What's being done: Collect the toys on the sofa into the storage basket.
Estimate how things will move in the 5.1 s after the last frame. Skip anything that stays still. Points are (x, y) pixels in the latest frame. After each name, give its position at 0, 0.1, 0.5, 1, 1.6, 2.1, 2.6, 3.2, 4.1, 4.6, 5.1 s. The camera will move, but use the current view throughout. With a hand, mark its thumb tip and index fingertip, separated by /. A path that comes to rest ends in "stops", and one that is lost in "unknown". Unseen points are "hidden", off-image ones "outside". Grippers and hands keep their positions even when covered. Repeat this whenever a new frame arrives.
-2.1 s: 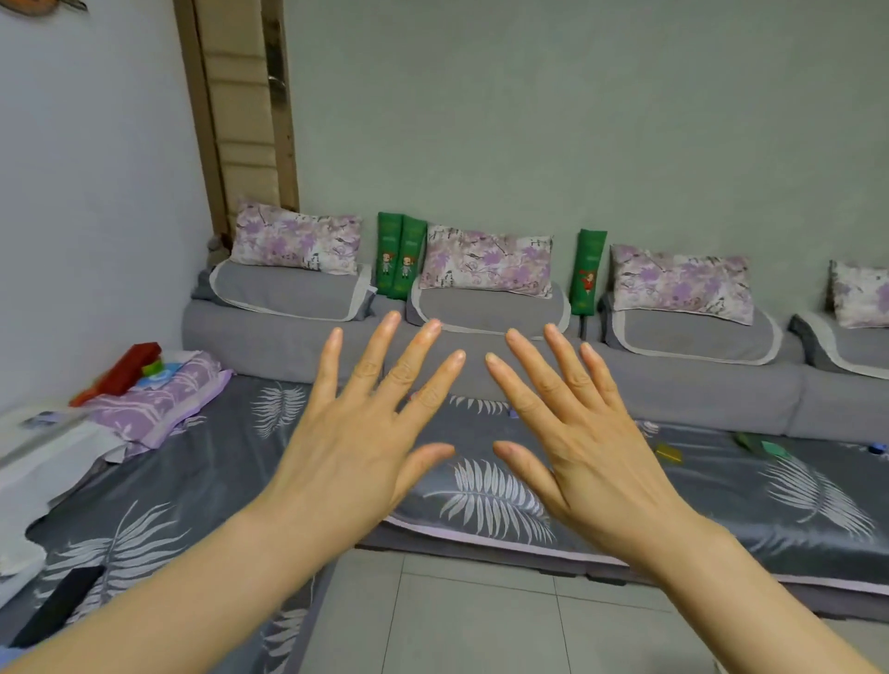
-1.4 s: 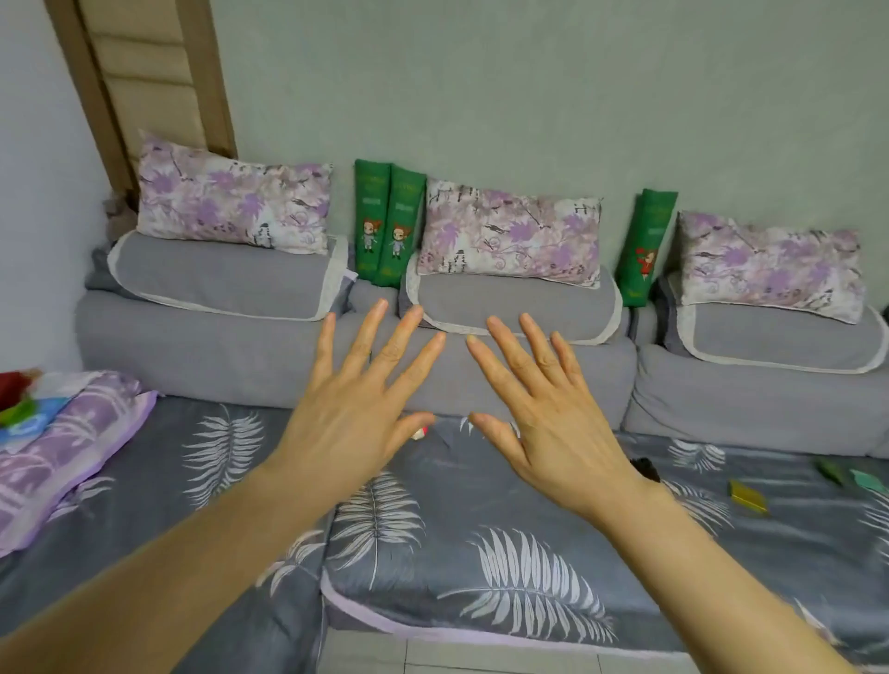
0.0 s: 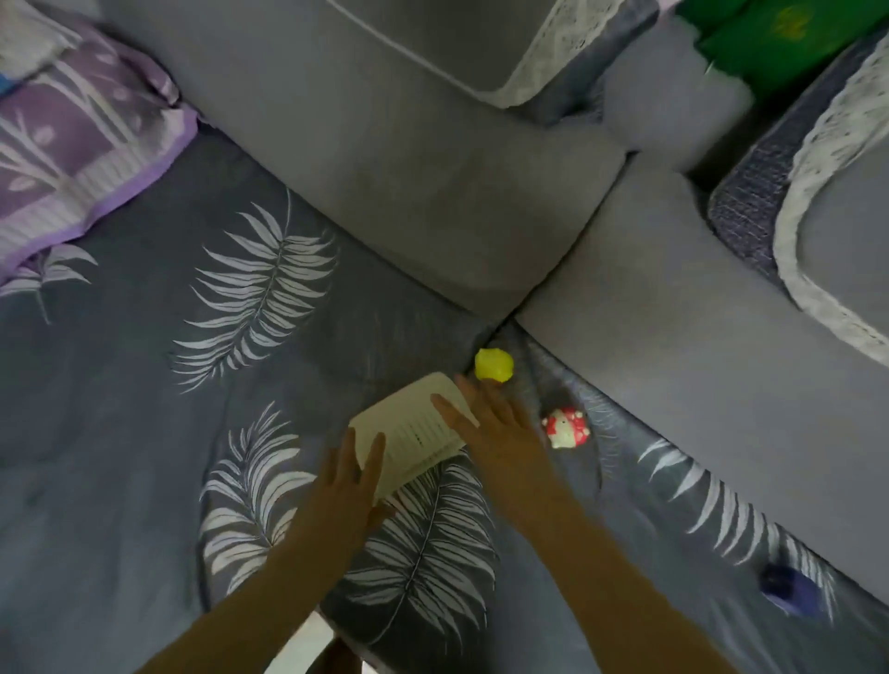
cream plastic storage basket: (410, 431) (406, 428) (416, 415) (418, 394) (462, 414) (474, 422) (507, 443) (664, 566) outside outside outside
yellow round toy with red spot: (493, 366) (493, 366) (493, 366) (488, 361) (472, 403) outside stops
white and red round toy: (565, 428) (565, 428) (565, 428) (565, 428) (565, 428) (551, 432) (550, 419) (625, 516) (653, 616) stops
left hand: (385, 547)/(372, 455) (385, 542)/(378, 454) (373, 429)/(357, 368) (369, 373)/(371, 343) (420, 388)/(425, 363) (427, 391)/(437, 364) (459, 408)/(471, 379) (608, 479)/(607, 440) outside unknown
right hand: (485, 456)/(442, 397) (463, 449)/(421, 406) (442, 382)/(419, 364) (494, 388)/(479, 358) (479, 415)/(481, 393) (562, 436)/(558, 397) (531, 432)/(565, 393) (650, 563)/(686, 508) outside outside outside

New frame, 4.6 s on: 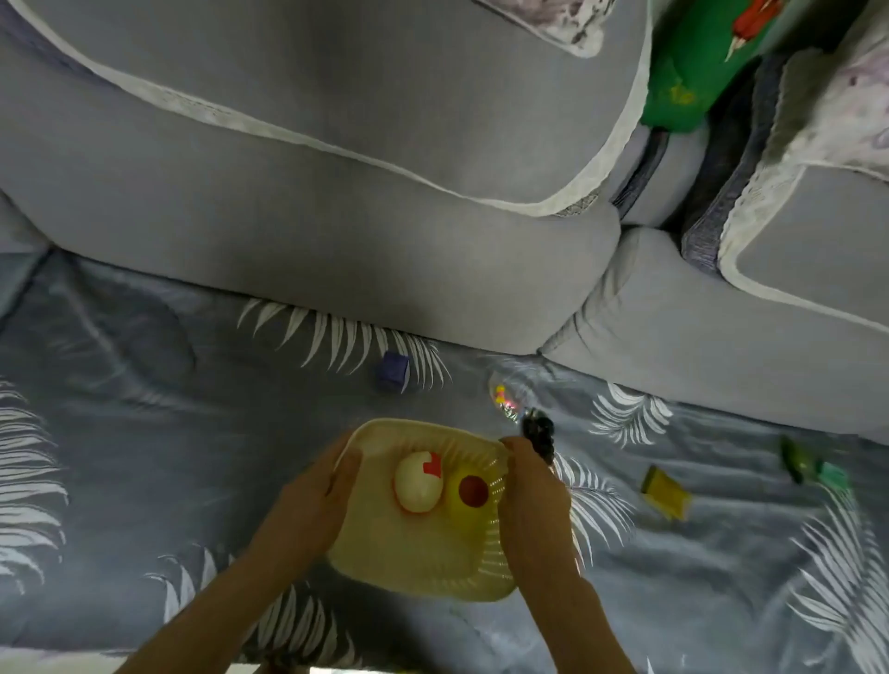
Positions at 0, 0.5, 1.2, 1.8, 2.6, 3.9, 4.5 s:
cream plastic storage basket: (424, 510) (410, 449) (396, 454) (441, 448) (455, 449) (476, 457) (589, 474)
purple cube box: (393, 370) (393, 370) (394, 385) (387, 459) (696, 540) stops
small clear bag of colorful trinkets: (506, 402) (506, 402) (506, 402) (506, 402) (499, 384) (477, 477) hidden
black toy keychain: (539, 435) (539, 435) (539, 435) (539, 435) hidden (535, 431) (569, 510)
right hand: (500, 467)/(480, 476) (455, 416)/(447, 411) (380, 400)/(399, 362) (406, 452)/(403, 431) (510, 391)/(501, 382) (545, 429)/(534, 414) (590, 515)/(560, 516)

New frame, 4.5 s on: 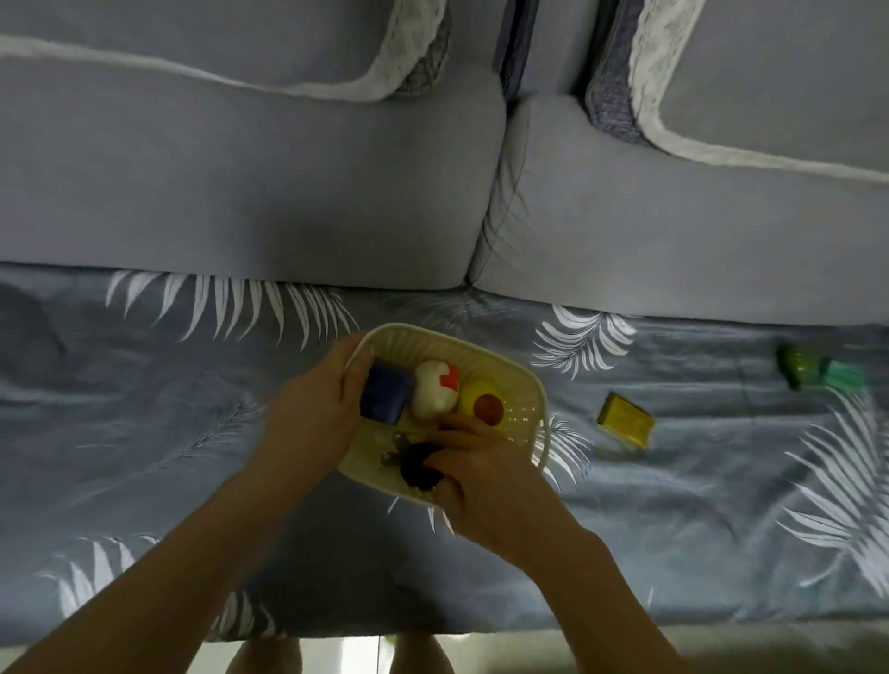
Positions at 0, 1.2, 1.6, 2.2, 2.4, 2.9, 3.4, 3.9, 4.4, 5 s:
cream plastic storage basket: (442, 418) outside outside outside (807, 464) (775, 459) (763, 456) (777, 461) (834, 450) (817, 427)
black toy keychain: (420, 466) (627, 485) stops
flat gold box: (626, 420) (626, 420) (626, 420) (626, 420) (626, 420) (626, 420) (618, 425) (782, 417) (775, 489) (818, 446)
left hand: (363, 351)/(376, 336) outside outside (850, 473)/(811, 454) (767, 445)/(742, 429) (724, 447)/(704, 429) (703, 461)/(698, 464) (735, 445)/(707, 425) (790, 429)/(765, 411) (788, 398)/(759, 387)

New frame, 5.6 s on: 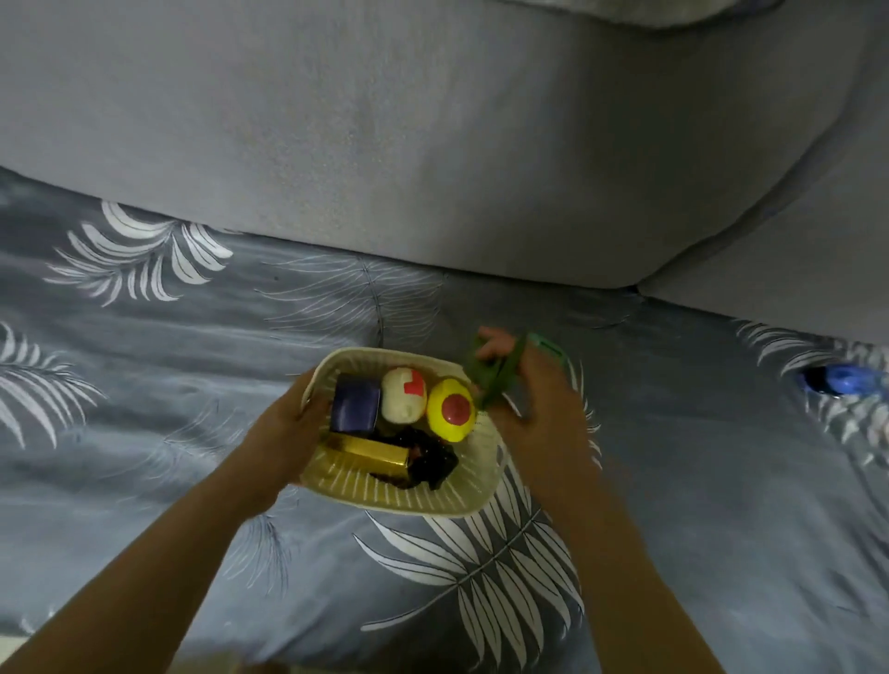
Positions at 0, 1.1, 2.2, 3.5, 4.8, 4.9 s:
cream plastic storage basket: (401, 434) outside (712, 467) (701, 484) (627, 493) (627, 493)
dark green toy: (497, 372) (649, 445) stops
green oval case: (550, 349) (550, 349) (550, 349) (550, 349) (643, 555) (624, 550)
blue bear figure: (842, 379) (842, 379) (842, 379) (726, 497) (695, 501) (695, 501)
left hand: (337, 378)/(353, 370) outside (666, 467)/(671, 462) (645, 483)/(647, 473) (561, 498)/(566, 488) (562, 498)/(563, 486)
right hand: (475, 391)/(477, 360) outside (827, 393)/(808, 372) (731, 495)/(715, 486) (656, 553)/(634, 542) (648, 536)/(621, 534)

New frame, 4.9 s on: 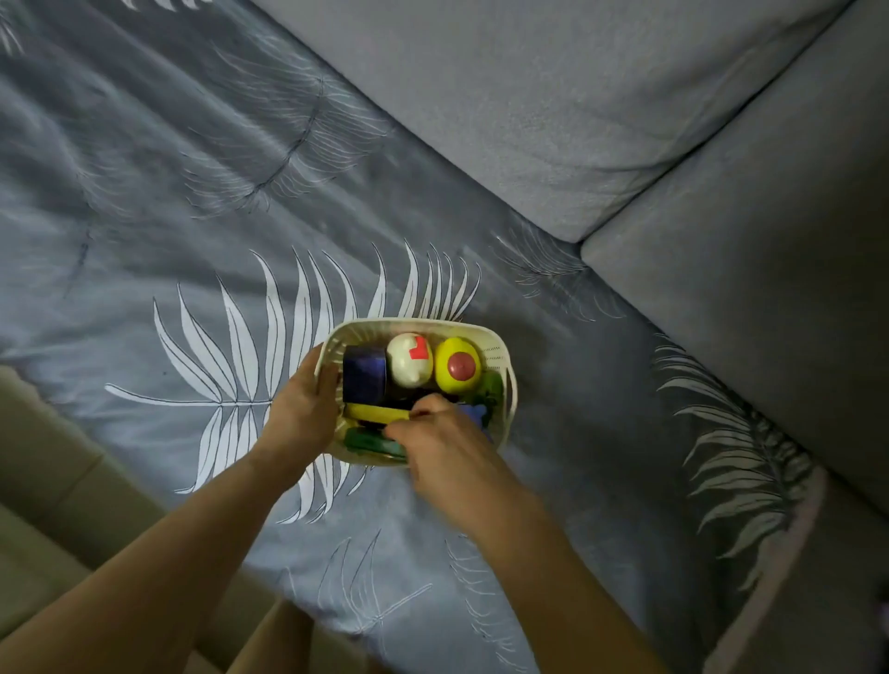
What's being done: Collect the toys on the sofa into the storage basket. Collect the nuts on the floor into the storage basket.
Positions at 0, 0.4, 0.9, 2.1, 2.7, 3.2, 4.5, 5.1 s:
cream plastic storage basket: (415, 392) (415, 397) (437, 406) hidden hidden hidden hidden hidden
green oval case: (375, 443) outside stops
left hand: (339, 346)/(354, 344) (341, 347)/(357, 351) (344, 333)/(359, 299) unknown
right hand: (409, 446)/(386, 432) (490, 371)/(518, 326) (546, 408)/(560, 339) unknown

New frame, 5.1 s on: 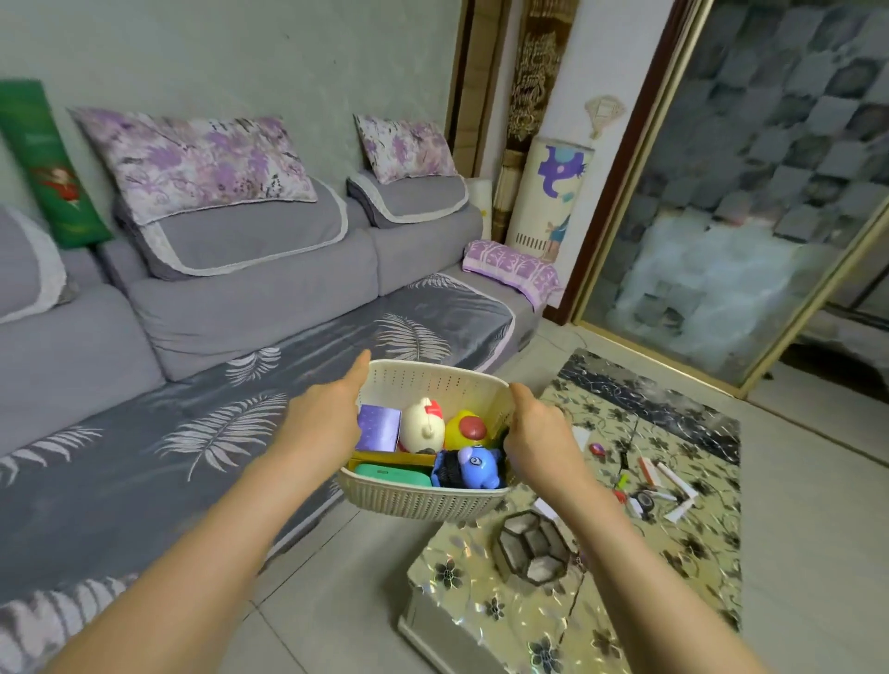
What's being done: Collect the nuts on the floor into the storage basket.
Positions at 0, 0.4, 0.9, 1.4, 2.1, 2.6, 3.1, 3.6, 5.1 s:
cream plastic storage basket: (428, 441) (508, 595) outside outside outside outside outside outside outside
left hand: (348, 404)/(365, 341) (399, 584)/(415, 478) outside outside outside outside outside outside outside
right hand: (524, 427)/(505, 394) (650, 575)/(615, 513) outside outside outside outside outside outside outside

